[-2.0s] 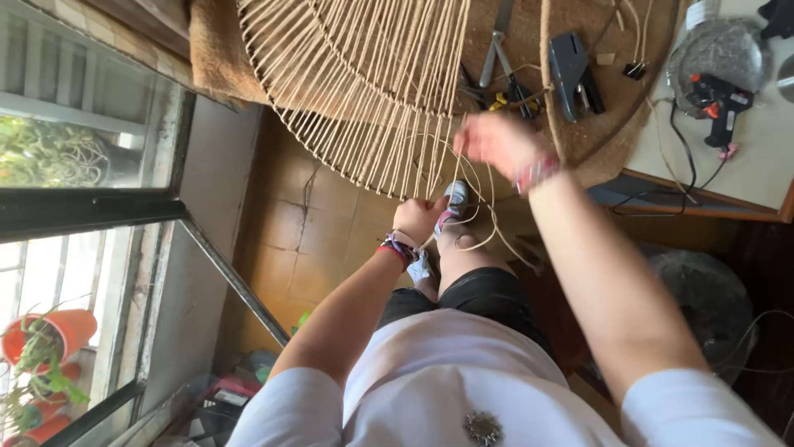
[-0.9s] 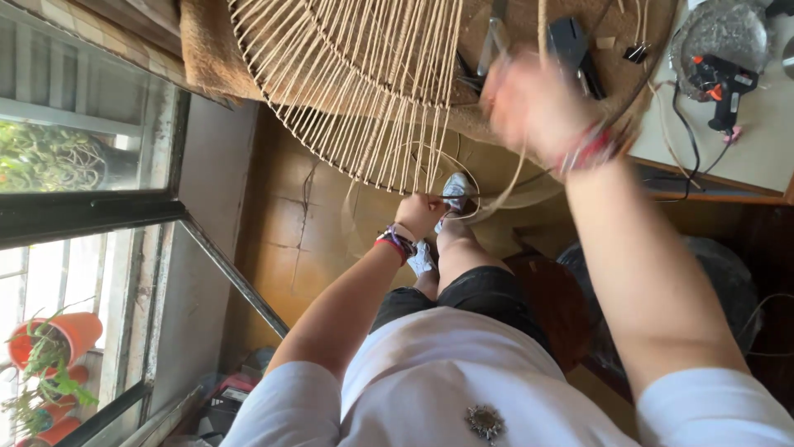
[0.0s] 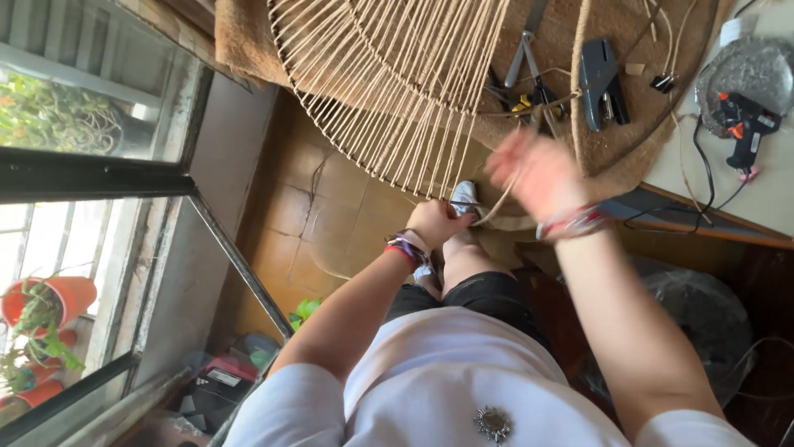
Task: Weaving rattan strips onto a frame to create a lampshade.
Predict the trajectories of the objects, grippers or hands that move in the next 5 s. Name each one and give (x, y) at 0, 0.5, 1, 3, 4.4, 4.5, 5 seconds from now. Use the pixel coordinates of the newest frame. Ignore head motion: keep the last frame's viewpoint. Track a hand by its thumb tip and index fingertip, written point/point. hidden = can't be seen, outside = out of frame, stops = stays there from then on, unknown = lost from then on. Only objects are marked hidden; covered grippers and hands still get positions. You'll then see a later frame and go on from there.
long tan rattan weaving strip: (494, 209) (490, 208) (494, 218) (501, 233) (496, 202) (503, 205) (502, 200)
left hand: (472, 218)/(455, 225) (477, 214)/(463, 225) (481, 205)/(466, 232) (458, 221)/(436, 217) (468, 219)/(451, 223) (454, 218)/(434, 215) (459, 218)/(439, 223)
right hand: (522, 148)/(515, 139) (521, 127)/(500, 128) (488, 203)/(476, 205) (564, 124)/(528, 120) (494, 181)/(490, 183) (557, 146)/(536, 152) (553, 152)/(537, 148)

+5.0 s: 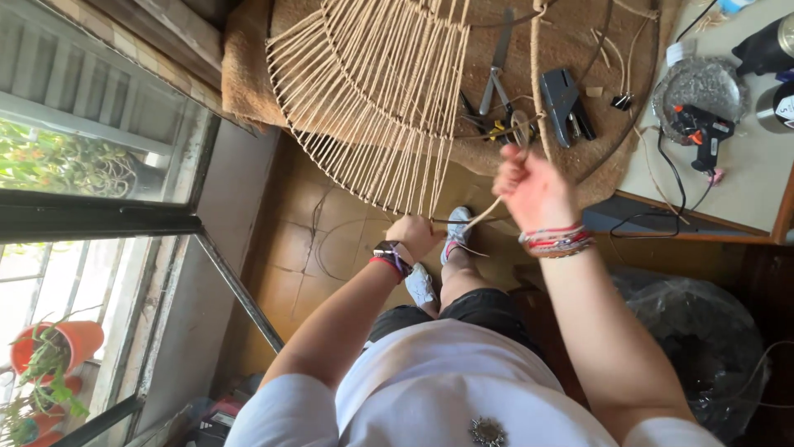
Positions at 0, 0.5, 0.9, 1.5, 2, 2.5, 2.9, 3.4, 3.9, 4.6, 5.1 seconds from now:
long tan rattan weaving strip: (484, 212) (484, 215) (468, 209) (476, 239) (467, 233) (380, 248) (434, 218) (439, 219) (440, 222) (447, 213) (465, 205)
left hand: (448, 235)/(430, 242) (450, 235)/(434, 242) (449, 217)/(449, 235) (444, 231)/(436, 236) (435, 225)/(429, 230) (432, 223)/(427, 216) (436, 223)/(440, 220) (440, 222)/(449, 225) (440, 228)/(449, 230) (433, 184)/(437, 182) (432, 226)/(437, 223)
right hand: (521, 163)/(506, 160) (512, 162)/(492, 162) (472, 243)/(462, 252) (478, 200)/(467, 211) (485, 191)/(471, 193) (482, 222)/(462, 205) (456, 217)/(458, 217) (462, 216)/(454, 215) (463, 217)/(454, 213) (451, 216)/(445, 219) (454, 223)/(446, 223)

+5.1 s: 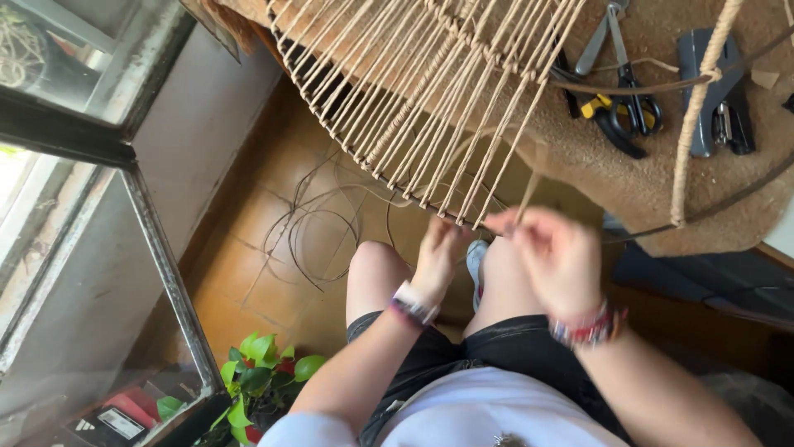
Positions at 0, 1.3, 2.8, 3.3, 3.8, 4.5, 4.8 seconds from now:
long tan rattan weaving strip: (526, 199) (467, 254) (473, 267) (474, 259) (476, 256) (481, 269) (469, 251)
left hand: (456, 224)/(465, 220) (481, 292)/(461, 298) (480, 290)/(466, 297) (475, 278)/(482, 297) (477, 281)/(462, 286) (487, 281)/(492, 316) (466, 273)/(443, 276)
right hand: (509, 223)/(496, 220) (518, 328)/(501, 296) (530, 347)/(523, 341) (519, 301)/(491, 294) (519, 329)/(518, 323) (490, 341)/(484, 343) (569, 303)/(541, 267)

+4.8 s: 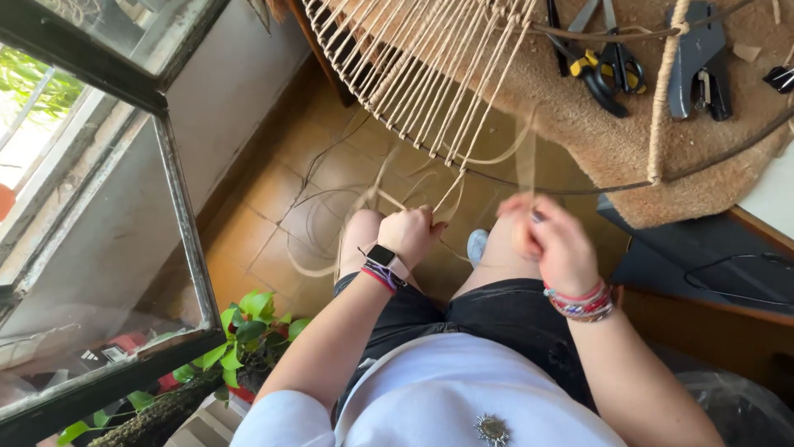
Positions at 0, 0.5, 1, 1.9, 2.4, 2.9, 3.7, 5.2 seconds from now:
long tan rattan weaving strip: (447, 199) (451, 204) (456, 214) (459, 212) (451, 212) (459, 196) (492, 103) (526, 104)
left hand: (446, 229)/(426, 231) (455, 228)/(446, 240) (471, 232)/(459, 249) (466, 230)/(456, 255) (458, 222)/(461, 246) (458, 204)/(465, 230) (481, 179)/(471, 187) (479, 160)/(477, 149)
right hand: (522, 233)/(502, 203) (495, 248)/(477, 243) (483, 275)/(467, 269) (481, 274)/(478, 275) (483, 270)/(469, 263) (501, 241)/(484, 231) (542, 17)/(539, 36) (532, 143)/(522, 162)

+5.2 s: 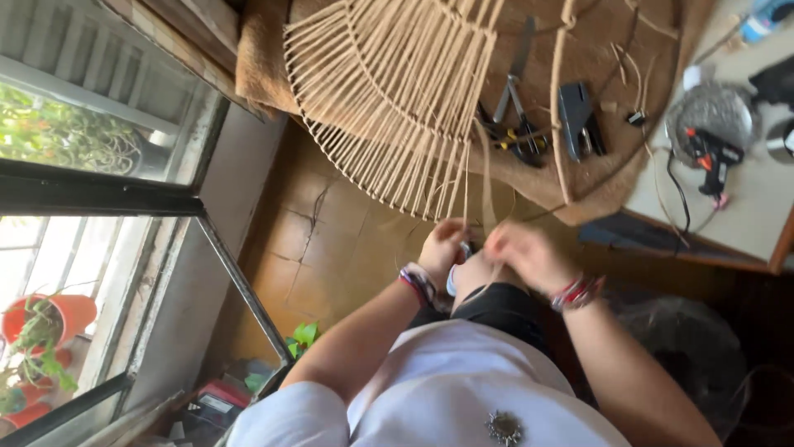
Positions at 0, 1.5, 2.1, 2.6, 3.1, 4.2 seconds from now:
long tan rattan weaving strip: (488, 205) (478, 210) (487, 237) (511, 160) (495, 199) (498, 209)
left hand: (467, 234)/(464, 223) (442, 238)/(441, 232) (471, 224)/(470, 228) (440, 227)/(438, 227) (449, 254)/(440, 239) (459, 259)/(443, 242)
right hand: (496, 241)/(493, 251) (481, 249)/(471, 254) (457, 280)/(457, 279) (522, 230)/(517, 212) (508, 226)/(492, 220) (485, 220)/(468, 232)

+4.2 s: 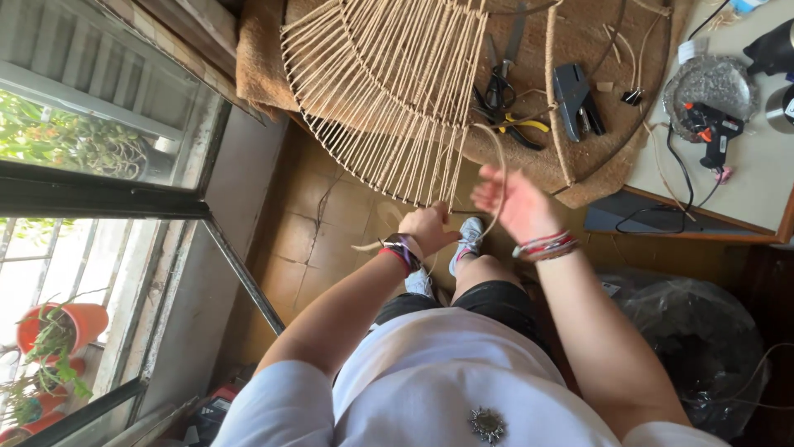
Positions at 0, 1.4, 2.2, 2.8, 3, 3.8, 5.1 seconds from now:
long tan rattan weaving strip: (501, 186) (483, 202) (486, 193) (458, 180) (455, 175) (475, 150) (496, 86)
left hand: (465, 240)/(448, 225) (460, 230)/(447, 223) (461, 218)/(462, 220) (466, 238)/(448, 190) (444, 222)/(448, 187) (500, 186)/(489, 180) (477, 125)/(476, 144)
right hand: (489, 196)/(472, 210) (515, 185)/(489, 185) (492, 257)/(483, 259) (501, 224)/(486, 205) (517, 171)/(505, 162) (469, 88)/(473, 94) (539, 11)/(529, 41)

